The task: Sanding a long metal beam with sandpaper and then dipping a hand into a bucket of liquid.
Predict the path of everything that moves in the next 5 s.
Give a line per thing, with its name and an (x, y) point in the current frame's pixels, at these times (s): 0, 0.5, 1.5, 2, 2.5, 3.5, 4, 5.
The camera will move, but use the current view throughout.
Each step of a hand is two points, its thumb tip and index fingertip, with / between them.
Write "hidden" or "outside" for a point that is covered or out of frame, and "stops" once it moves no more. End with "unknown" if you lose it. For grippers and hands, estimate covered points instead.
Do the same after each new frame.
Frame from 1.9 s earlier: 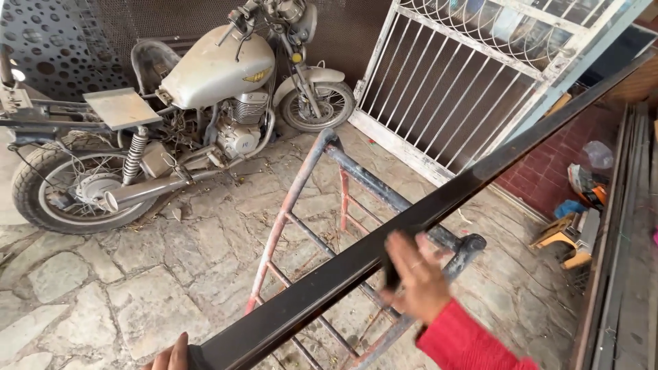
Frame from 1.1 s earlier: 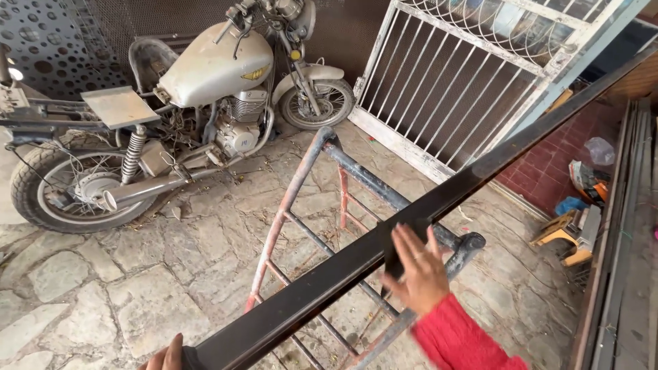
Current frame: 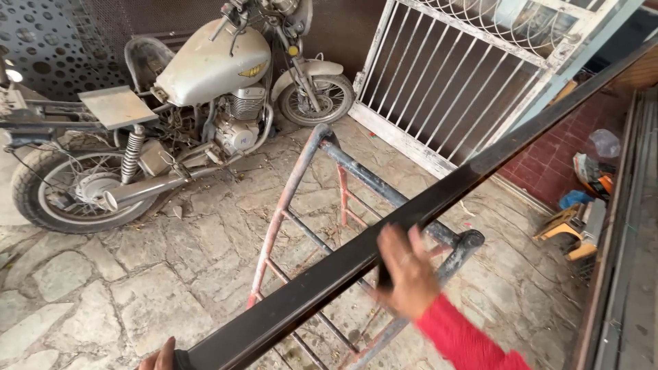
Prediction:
dark sandpaper sheet: (391, 259) (382, 255) (490, 243) (495, 250) (500, 257) (375, 248) (375, 249) (382, 248)
dark teal cloth rag: (182, 360) (179, 362) (239, 348) (377, 250) (314, 299) (293, 296) (291, 296) (296, 300)
left hand: (184, 352)/(179, 333) (180, 358)/(169, 336) (226, 327)/(222, 304) (407, 211)/(402, 196) (309, 310)/(281, 264) (300, 294)/(263, 271) (293, 293)/(265, 274) (271, 284)/(266, 286)
right hand: (363, 289)/(378, 230) (351, 279)/(373, 229) (497, 247)/(497, 248) unknown

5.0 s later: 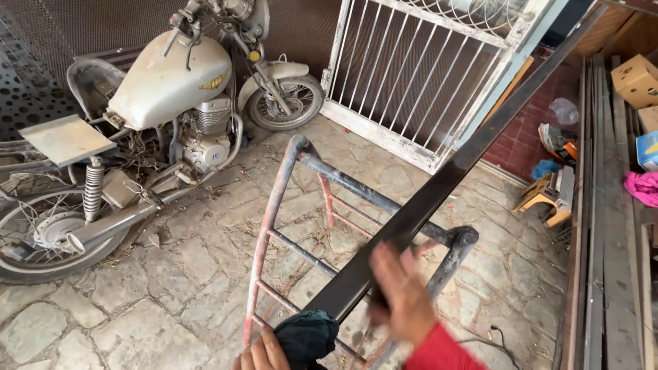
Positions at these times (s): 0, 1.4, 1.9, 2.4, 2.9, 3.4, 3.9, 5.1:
dark sandpaper sheet: (387, 271) (361, 276) (413, 234) (447, 198) (396, 230) (391, 272) (389, 279) (396, 251)
dark teal cloth rag: (302, 339) hidden (295, 351) (297, 349) (287, 350) (296, 348) (297, 346) (304, 352)
right hand: (369, 303)/(376, 252) (350, 326)/(336, 282) (407, 256)/(393, 224) (416, 222)/(433, 183) (397, 226)/(398, 227) (391, 299)/(377, 256) (389, 349)/(367, 277) (370, 311)/(378, 239)

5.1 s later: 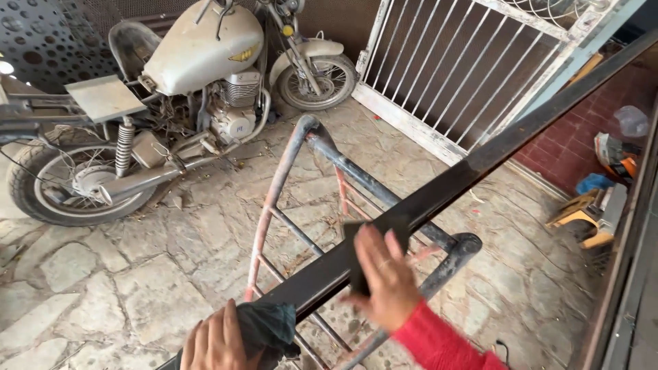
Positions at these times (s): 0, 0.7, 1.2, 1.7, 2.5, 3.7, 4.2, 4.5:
dark sandpaper sheet: (374, 247) (348, 283) (332, 267) (305, 291) (349, 249) (385, 222) (370, 237) (404, 209)
left hand: (278, 342)/(232, 303) (274, 334)/(230, 301) (256, 328)/(229, 301) (270, 350)/(232, 302) (261, 349)/(233, 301) (273, 341)/(232, 303) (266, 336)/(233, 301) (267, 334)/(233, 301)
right hand: (336, 304)/(357, 232) (323, 342)/(332, 274) (297, 329)/(313, 250) outside/(280, 280) (305, 290)/(325, 222) (341, 250)/(358, 204) (336, 265)/(345, 209) (363, 222)/(376, 191)

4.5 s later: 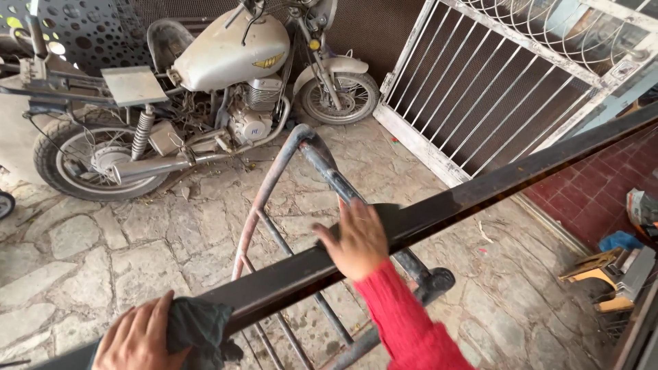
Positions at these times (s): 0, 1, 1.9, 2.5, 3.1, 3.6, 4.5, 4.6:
dark sandpaper sheet: (364, 226) (339, 261) (288, 293) (306, 263) (284, 286) (309, 269) (316, 244) (298, 253)
dark teal cloth rag: (193, 331) (186, 346) (189, 334) (191, 334) (192, 331) (193, 331) (185, 329) (186, 328)
right hand: (314, 232)/(343, 204) (291, 310)/(311, 242) outside/(260, 281) (257, 318)/(284, 242) (239, 359)/(264, 269) (264, 327)/(292, 252) (257, 266)/(299, 217) (244, 280)/(287, 223)

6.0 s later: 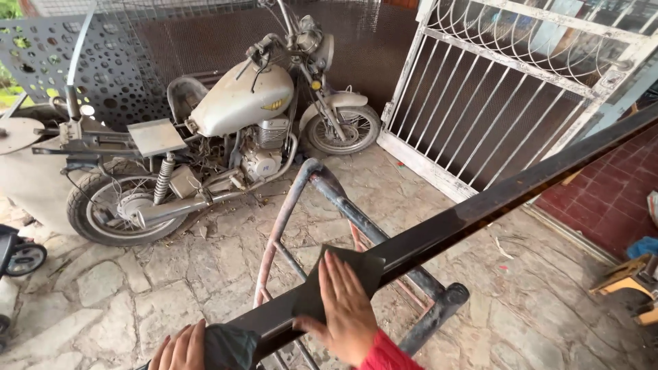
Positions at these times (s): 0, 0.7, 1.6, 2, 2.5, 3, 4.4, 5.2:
dark sandpaper sheet: (339, 282) (319, 290) (364, 282) (336, 286) (341, 275) (349, 266) (344, 280) (333, 277)
left hand: (203, 341)/(203, 321) outside/(200, 323) (233, 357)/(200, 322) (228, 366)/(199, 322) (229, 362)/(200, 320) (228, 361)/(194, 323) (206, 341)/(200, 320) (234, 357)/(195, 321)
right hand: (298, 324)/(322, 259) (275, 344)/(298, 270) (323, 273)/(347, 231) (293, 279)/(314, 241) (290, 253)/(306, 233) (300, 235)/(330, 213) (298, 272)/(311, 233) (279, 272)/(295, 235)

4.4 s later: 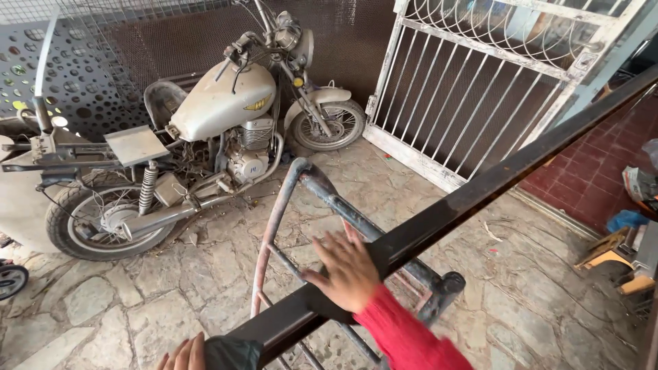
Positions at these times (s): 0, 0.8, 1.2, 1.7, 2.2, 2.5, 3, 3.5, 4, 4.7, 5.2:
dark sandpaper sheet: (347, 280) (336, 278) (317, 284) (307, 308) (356, 275) (330, 286) (382, 264) (390, 256) (390, 237) (332, 294) (350, 268)
dark teal cloth rag: (230, 355) (227, 366) (229, 367) (226, 366) (224, 369) (228, 366) (228, 359) (228, 359) (227, 365) outside (224, 362)
left hand: (210, 353)/(202, 332) (241, 366)/(197, 335) outside/(198, 336) (233, 363)/(196, 334) outside/(198, 336) outside/(200, 338) (197, 355)/(199, 335) (201, 360)/(199, 337) (237, 368)/(197, 334) (225, 365)/(197, 337) (241, 369)/(196, 336)
right hand: (302, 276)/(310, 235) (281, 278)/(294, 238) (259, 283)/(279, 250) (260, 315)/(263, 261) (313, 264)/(321, 239) (279, 281)/(295, 243) (336, 249)/(345, 224) (347, 254)/(353, 232) (345, 220)/(360, 217) (279, 312)/(281, 271) (297, 274)/(298, 250)

